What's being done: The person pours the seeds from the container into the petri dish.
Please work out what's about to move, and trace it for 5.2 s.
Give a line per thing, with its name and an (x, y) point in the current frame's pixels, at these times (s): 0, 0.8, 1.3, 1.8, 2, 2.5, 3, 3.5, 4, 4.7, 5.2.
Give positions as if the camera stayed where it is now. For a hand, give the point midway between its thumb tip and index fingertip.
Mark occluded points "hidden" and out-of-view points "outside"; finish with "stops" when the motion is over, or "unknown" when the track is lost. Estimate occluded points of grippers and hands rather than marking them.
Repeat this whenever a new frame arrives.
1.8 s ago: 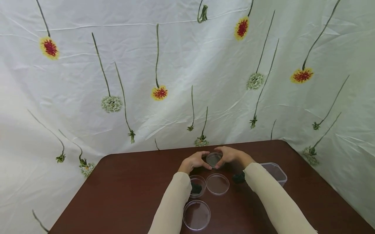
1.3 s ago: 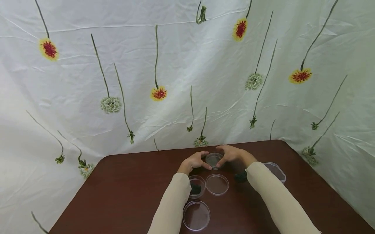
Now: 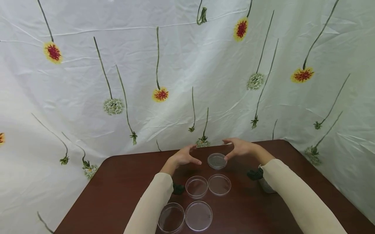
left hand: (192, 153) (188, 169) (186, 179) (186, 184) stops
right hand: (215, 148) (222, 151) (236, 158) (245, 164) (250, 165) (259, 164) (262, 166) (265, 171) (264, 172) (264, 171) (262, 168)

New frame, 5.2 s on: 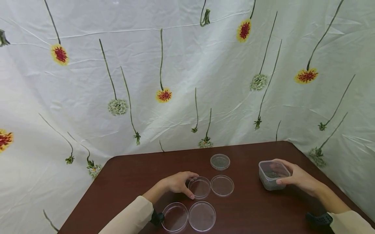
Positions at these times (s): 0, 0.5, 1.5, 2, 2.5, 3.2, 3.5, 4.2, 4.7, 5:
clear plastic seed container: (274, 175) (274, 175) (263, 165) (255, 161) (245, 160) (236, 159) (229, 159) (215, 161) (212, 162) (210, 162)
right hand: (266, 169) (263, 165) (254, 160) (247, 158) (238, 155) (228, 155) (221, 155) (207, 158) (204, 160) (202, 161)

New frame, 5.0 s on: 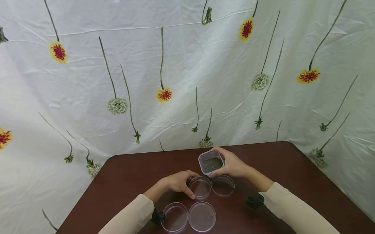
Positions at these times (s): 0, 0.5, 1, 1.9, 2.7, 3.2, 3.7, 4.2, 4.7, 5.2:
clear plastic seed container: (212, 163) (209, 163) (207, 165) (205, 166) (204, 168) stops
right hand: (203, 161) (201, 161) (199, 163) (197, 165) (196, 167) stops

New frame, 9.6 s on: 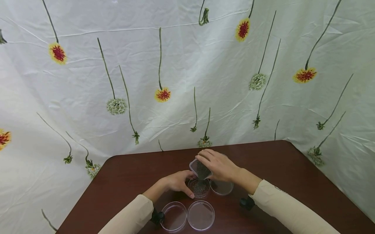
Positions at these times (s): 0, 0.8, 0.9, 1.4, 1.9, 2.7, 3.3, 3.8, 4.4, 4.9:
clear plastic seed container: (201, 168) (201, 169) (201, 169) (201, 168) (202, 167) (204, 164) (205, 161) (207, 160) (210, 159) (216, 158)

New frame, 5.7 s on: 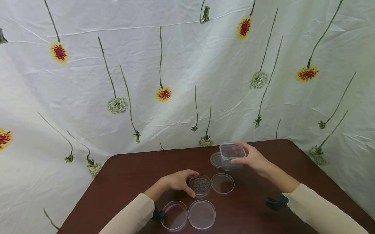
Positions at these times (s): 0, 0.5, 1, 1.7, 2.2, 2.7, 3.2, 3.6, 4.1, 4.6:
clear plastic seed container: (233, 157) (242, 158) (252, 158) (262, 166) (269, 171) (274, 173) stops
right hand: (224, 151) (234, 152) (244, 154) (254, 160) (261, 164) (266, 167) (266, 167) (268, 164) (267, 158) (264, 154)

